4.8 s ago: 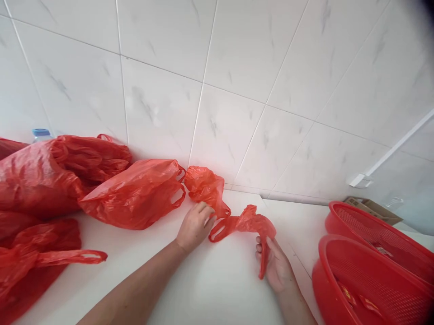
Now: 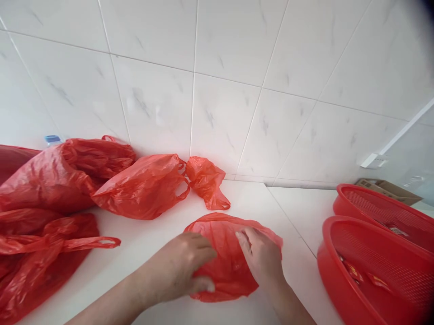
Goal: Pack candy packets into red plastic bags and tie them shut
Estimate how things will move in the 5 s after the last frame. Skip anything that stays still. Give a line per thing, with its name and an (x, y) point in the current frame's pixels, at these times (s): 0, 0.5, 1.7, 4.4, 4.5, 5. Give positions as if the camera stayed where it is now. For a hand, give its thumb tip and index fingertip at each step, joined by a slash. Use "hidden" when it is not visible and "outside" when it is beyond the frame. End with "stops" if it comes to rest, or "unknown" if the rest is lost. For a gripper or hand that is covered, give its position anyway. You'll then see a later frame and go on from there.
left hand: (210, 282)/(208, 270) (196, 271)/(197, 285) (189, 247)/(201, 224) (196, 242)/(199, 223) stops
right hand: (239, 235)/(237, 241) (230, 248)/(231, 231) (228, 251)/(222, 240) unknown

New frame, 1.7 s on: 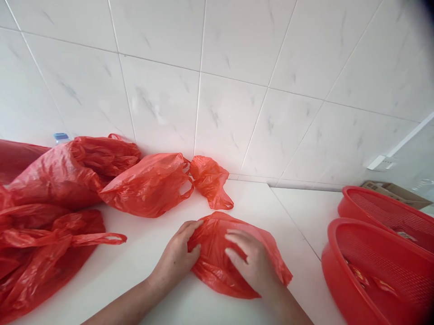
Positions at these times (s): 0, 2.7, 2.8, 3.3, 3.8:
handful of red and white candy packets: (368, 280) hidden hidden hidden (362, 243)

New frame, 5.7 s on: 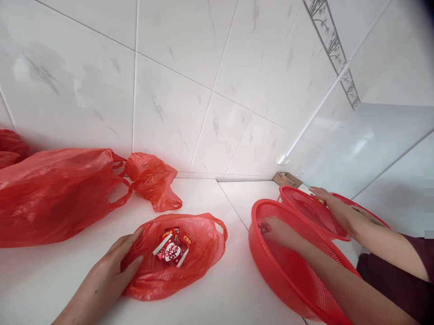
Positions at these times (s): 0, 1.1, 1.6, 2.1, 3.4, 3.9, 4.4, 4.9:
red plastic bag: (175, 256) (174, 256) (176, 256) (171, 261) (174, 247) (173, 248) (172, 248) (183, 257)
handful of dark red candy packets: hidden hidden (237, 224) (165, 237) (183, 247) stops

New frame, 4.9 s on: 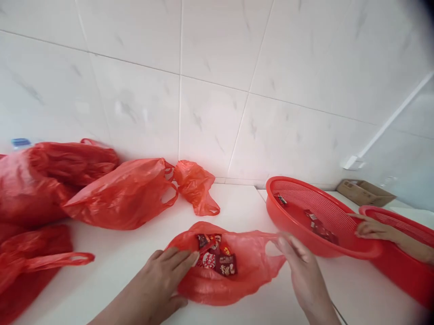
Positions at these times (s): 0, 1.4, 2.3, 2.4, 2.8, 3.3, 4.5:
red plastic bag: (220, 268) (234, 270) (225, 270) (214, 273) (203, 282) (204, 282) (218, 253)
right hand: (278, 240)/(274, 239) (311, 202)/(304, 204) (286, 159)/(275, 164) (275, 155)/(260, 162) (279, 183)/(256, 201) (213, 214)/(214, 231) (232, 202)/(226, 200)

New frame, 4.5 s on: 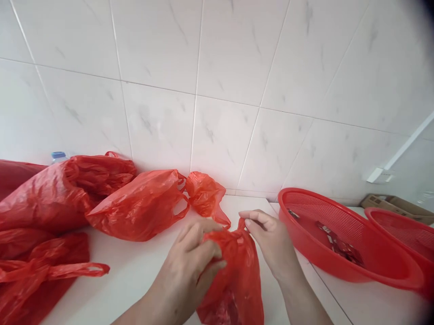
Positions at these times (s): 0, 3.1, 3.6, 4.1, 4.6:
red plastic bag: (234, 275) hidden outside hidden hidden
red plastic bag: (207, 196) (207, 196) (207, 196) (213, 236) (249, 305)

